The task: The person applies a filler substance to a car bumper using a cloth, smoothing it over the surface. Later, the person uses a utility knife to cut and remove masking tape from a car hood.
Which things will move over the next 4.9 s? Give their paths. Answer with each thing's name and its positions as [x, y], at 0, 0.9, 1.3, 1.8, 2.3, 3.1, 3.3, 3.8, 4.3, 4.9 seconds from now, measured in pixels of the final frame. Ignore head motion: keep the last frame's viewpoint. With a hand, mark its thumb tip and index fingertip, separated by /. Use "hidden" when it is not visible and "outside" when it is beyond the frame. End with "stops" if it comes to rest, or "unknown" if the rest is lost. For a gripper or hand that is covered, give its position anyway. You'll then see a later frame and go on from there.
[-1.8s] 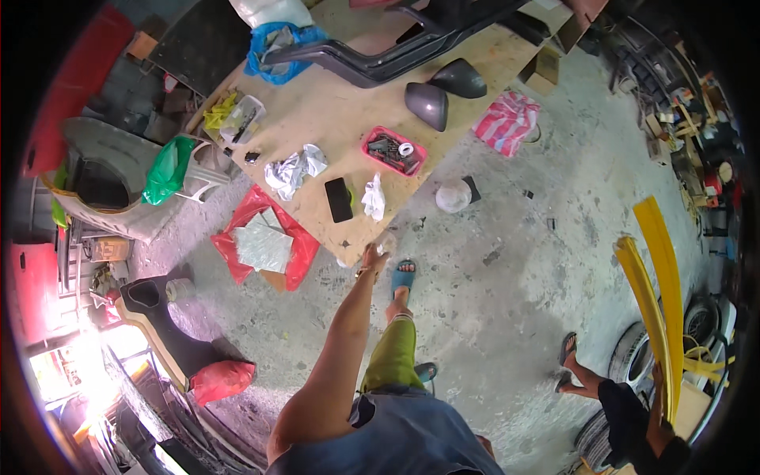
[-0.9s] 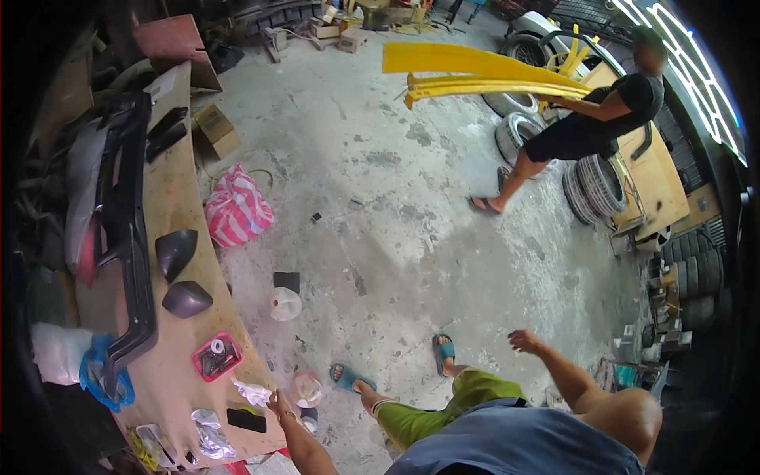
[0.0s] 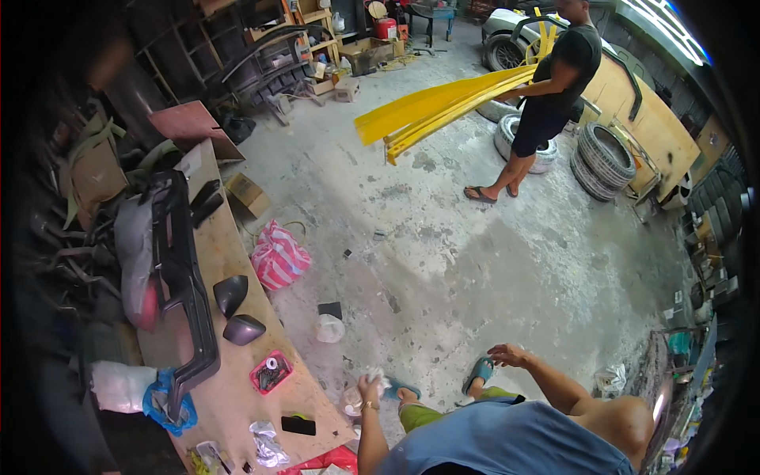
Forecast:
white cloth rag: [374, 380] [605, 311] [621, 305] [631, 292] [665, 297] [656, 288] [654, 285] [658, 324] [683, 325] [681, 389]
left hand: [380, 375]/[372, 371] [588, 334]/[591, 318] [617, 320]/[609, 318] [623, 314]/[625, 301] [651, 316]/[643, 304] [639, 308]/[630, 321] [634, 307]/[634, 296] [645, 337]/[635, 343] [672, 329]/[668, 327] [673, 384]/[671, 389]
right hand: [491, 357]/[487, 353] [582, 323]/[575, 299] [613, 302]/[626, 266] [637, 300]/[611, 300] [644, 324]/[645, 318] [635, 338]/[640, 293] [659, 313]/[645, 304] [660, 336]/[672, 308] [695, 345]/[693, 327] [673, 395]/[667, 394]

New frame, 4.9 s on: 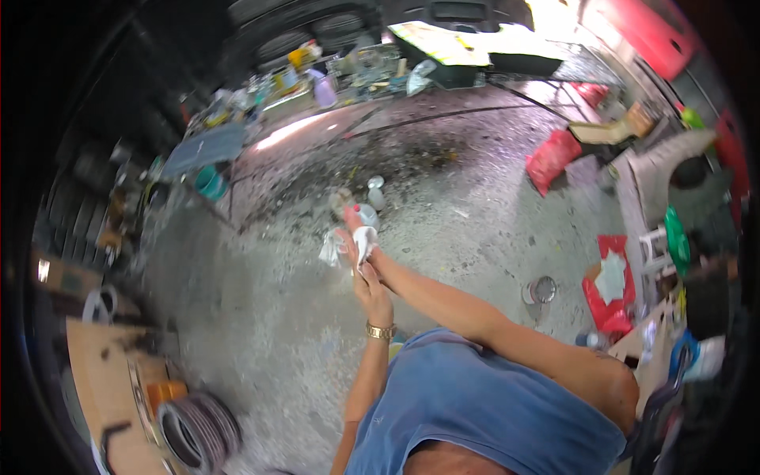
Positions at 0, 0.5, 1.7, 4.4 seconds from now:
white cloth rag: [363, 242] [411, 202] [513, 176] hidden
left hand: [366, 263]/[361, 247] [406, 199]/[407, 187] [512, 161]/[516, 163] unknown
right hand: [347, 221]/[339, 221] [392, 232]/[400, 223] [528, 181]/[530, 172] outside

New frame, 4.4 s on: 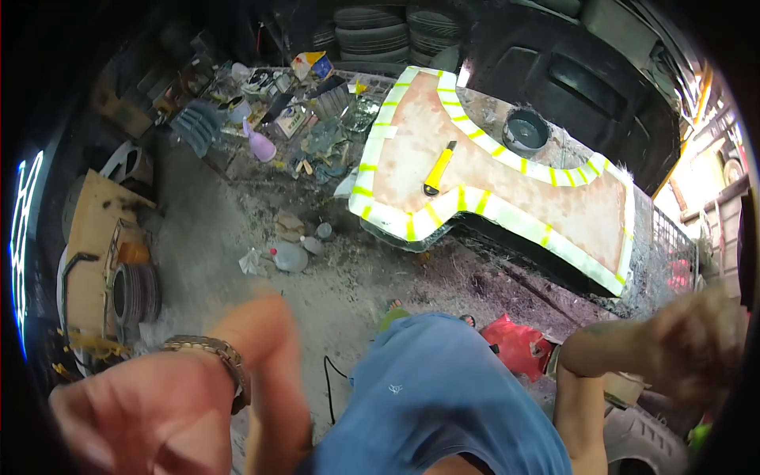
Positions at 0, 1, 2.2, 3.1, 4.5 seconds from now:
yellow utility knife: [439, 169] [417, 187] [417, 192] [397, 188] [394, 188]
right hand: [697, 342]/[711, 338] [424, 190]/[419, 186] [431, 202]/[427, 194] [409, 192]/[404, 189] [410, 194]/[403, 189]

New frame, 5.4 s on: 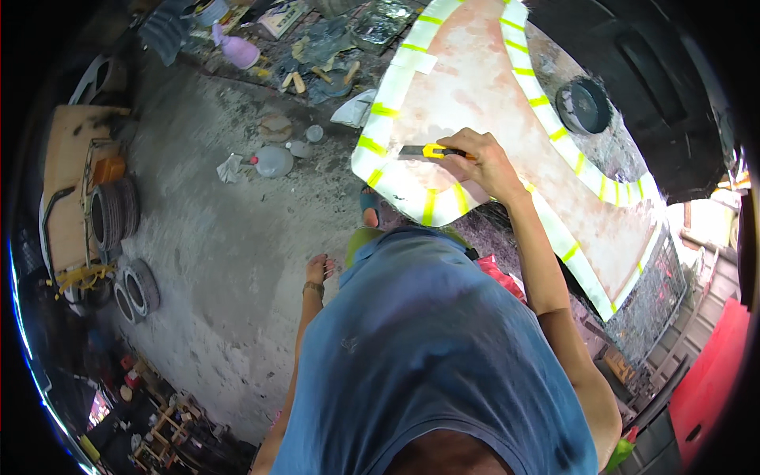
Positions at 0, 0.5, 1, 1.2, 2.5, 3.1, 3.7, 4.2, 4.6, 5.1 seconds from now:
yellow utility knife: [436, 151] [554, 218] [464, 227] [473, 221] [469, 301] [472, 270] [519, 249] [538, 241] [541, 245] [534, 235]
left hand: [324, 255]/[327, 255] [320, 222]/[323, 224] [330, 195]/[332, 196] [329, 210]/[331, 208] [356, 256]/[358, 255] [354, 272]/[348, 272] [372, 268]/[373, 267] [431, 174]/[423, 149] [441, 163]/[438, 134] [452, 169]/[445, 139]
right hand: [454, 159]/[447, 145] [562, 214]/[558, 203] [465, 241]/[466, 230] [475, 237]/[478, 226] [467, 314]/[471, 301] [472, 288]/[475, 268] [521, 267]/[519, 244] [536, 259]/[537, 234] [539, 262]/[541, 241] [530, 250]/[535, 228]

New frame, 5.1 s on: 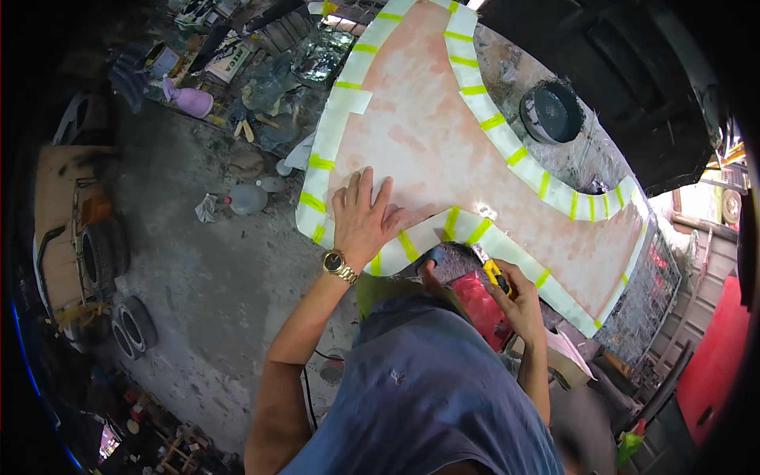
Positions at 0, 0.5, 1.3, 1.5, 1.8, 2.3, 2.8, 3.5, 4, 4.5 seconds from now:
yellow utility knife: [494, 273] [483, 272] [491, 274] [492, 271] [507, 276] [513, 285] [514, 289] [507, 281] [523, 270] [510, 219]
left hand: [400, 213]/[389, 181] [396, 215]/[391, 182] [394, 212]/[385, 180] [392, 214]/[382, 178] [386, 211]/[352, 174] [423, 189]/[394, 148] [473, 185]/[465, 141] [440, 142]/[423, 101] [417, 196]/[404, 154] [389, 185]/[357, 149]
right hand: [489, 290]/[494, 265] [481, 292]/[486, 267] [487, 291]/[493, 267] [492, 289]/[497, 265] [503, 294]/[509, 271] [507, 303]/[514, 281] [508, 305]/[516, 284] [503, 297]/[511, 275] [516, 284]/[520, 262] [508, 234]/[512, 212]

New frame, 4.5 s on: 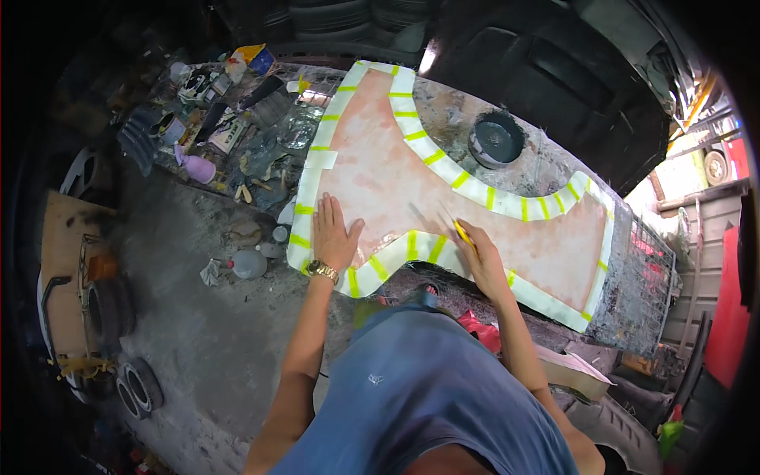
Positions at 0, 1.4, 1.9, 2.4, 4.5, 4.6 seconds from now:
yellow utility knife: [461, 230] [434, 179] [425, 189] stops
right hand: [462, 243]/[462, 224] [438, 196]/[439, 178] [433, 201]/[431, 185] stops

